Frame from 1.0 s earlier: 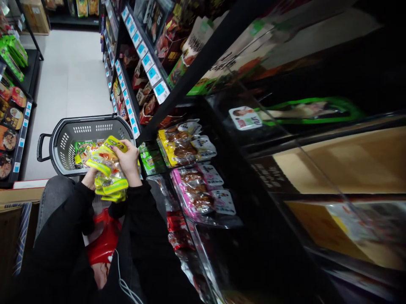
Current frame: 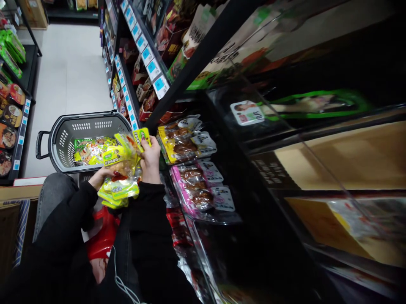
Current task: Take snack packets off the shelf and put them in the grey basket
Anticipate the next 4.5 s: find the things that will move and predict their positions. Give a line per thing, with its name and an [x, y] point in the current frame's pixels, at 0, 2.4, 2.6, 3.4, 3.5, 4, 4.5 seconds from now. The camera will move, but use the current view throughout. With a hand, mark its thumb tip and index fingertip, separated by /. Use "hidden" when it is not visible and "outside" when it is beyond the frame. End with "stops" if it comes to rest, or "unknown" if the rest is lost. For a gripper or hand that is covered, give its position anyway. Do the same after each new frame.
stack of yellow snack packets: [118, 179] [115, 184] [110, 179] [89, 156] [88, 156] [93, 156] [97, 163]
yellow snack packet: [133, 144] [120, 155] [123, 156] [136, 161] [136, 159] hidden hidden
right hand: [141, 138]/[141, 137] [126, 133]/[127, 139] [127, 133]/[129, 141] [149, 129]/[145, 142] [150, 133]/[147, 144] [120, 137]/[121, 137] [113, 137]/[115, 143]

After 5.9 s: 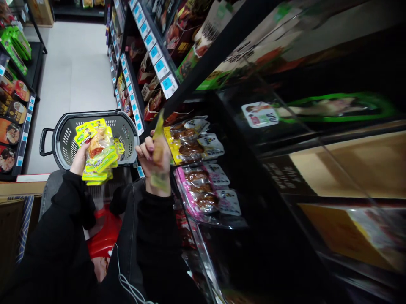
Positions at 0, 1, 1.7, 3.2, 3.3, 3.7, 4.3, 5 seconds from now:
yellow snack packet: [159, 152] [137, 142] hidden hidden hidden hidden hidden hidden
yellow snack packet: hidden hidden [109, 141] [177, 135] [146, 134] [130, 136] hidden hidden
yellow snack packet: hidden hidden hidden hidden hidden hidden [114, 141] [145, 134]
left hand: [92, 142]/[98, 139] [93, 142]/[97, 138] [99, 143]/[97, 134] stops
right hand: [156, 133]/[154, 134] [150, 133]/[151, 135] [119, 134]/[123, 141] [162, 136]/[161, 138] [160, 132]/[159, 137] [147, 130]/[147, 136] [122, 134]/[125, 139] [155, 132]/[151, 139]

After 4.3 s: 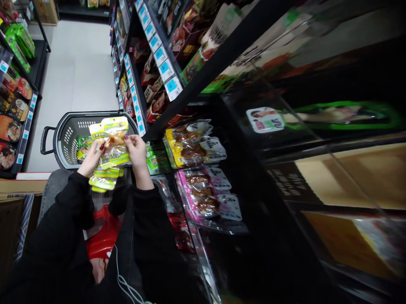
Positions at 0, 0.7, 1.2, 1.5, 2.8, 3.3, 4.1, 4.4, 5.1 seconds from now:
yellow snack packet: [116, 142] [148, 136] [195, 145] [191, 144] hidden hidden hidden hidden hidden
yellow snack packet: hidden hidden hidden hidden [108, 150] [133, 126] [186, 130] [149, 127] hidden
right hand: [125, 135]/[127, 140] [158, 134]/[154, 140] [173, 135]/[165, 145] [169, 135]/[165, 146] [108, 148]/[114, 146] [144, 134]/[147, 134] [165, 139]/[170, 136] [154, 137]/[151, 138] [105, 153]/[111, 152]

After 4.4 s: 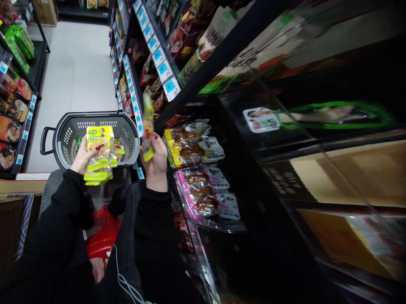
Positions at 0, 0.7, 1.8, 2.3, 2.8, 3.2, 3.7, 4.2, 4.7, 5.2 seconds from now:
yellow snack packet: hidden [98, 147] [129, 136] [166, 134] [126, 139] hidden hidden hidden hidden hidden
yellow snack packet: hidden hidden hidden hidden hidden [98, 152] [106, 144] [133, 135] [184, 145] [138, 135]
left hand: [101, 147]/[93, 129] [104, 146]/[89, 129] [96, 143]/[83, 127] [96, 143]/[83, 128] [95, 142]/[83, 128] [98, 142]/[83, 126] [100, 142]/[93, 135] [99, 143]/[88, 131] stops
right hand: [152, 137]/[150, 138] [104, 153]/[110, 152] [134, 140]/[130, 144] [147, 142]/[147, 148] [137, 141]/[134, 142] [108, 150]/[113, 151] [112, 144]/[116, 144] [138, 137]/[140, 137] [167, 139]/[151, 131] [146, 136]/[146, 136]

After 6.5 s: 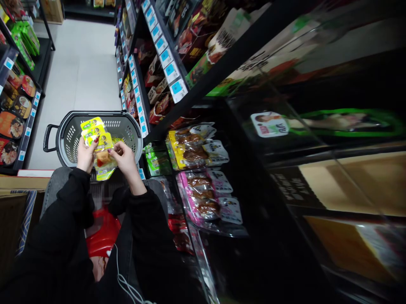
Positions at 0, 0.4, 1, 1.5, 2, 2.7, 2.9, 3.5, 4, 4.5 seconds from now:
yellow snack packet: [104, 155] [133, 143] [173, 148] [152, 141] [132, 139] hidden hidden hidden hidden hidden
yellow snack packet: hidden hidden hidden hidden hidden [107, 149] [119, 143] [152, 142] [171, 148] [132, 138]
right hand: [109, 149]/[114, 153] [143, 137]/[146, 142] [160, 142]/[163, 139] [161, 135]/[153, 141] [139, 138]/[142, 141] [112, 145]/[115, 147] [130, 138]/[131, 141] [150, 136]/[146, 140] [159, 136]/[154, 139] [148, 137]/[148, 139]

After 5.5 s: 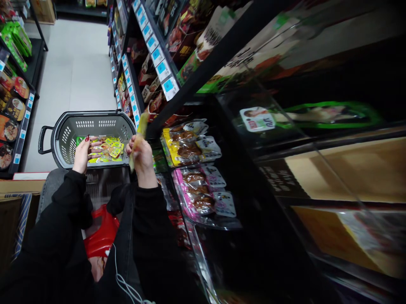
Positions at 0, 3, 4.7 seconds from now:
bunch of pink snack packets: [197, 178] [201, 183] [122, 162]
left hand: [91, 137]/[96, 139] [91, 140]/[98, 140] [113, 166]/[114, 157]
right hand: [137, 133]/[132, 142] [216, 172]/[212, 172] unknown

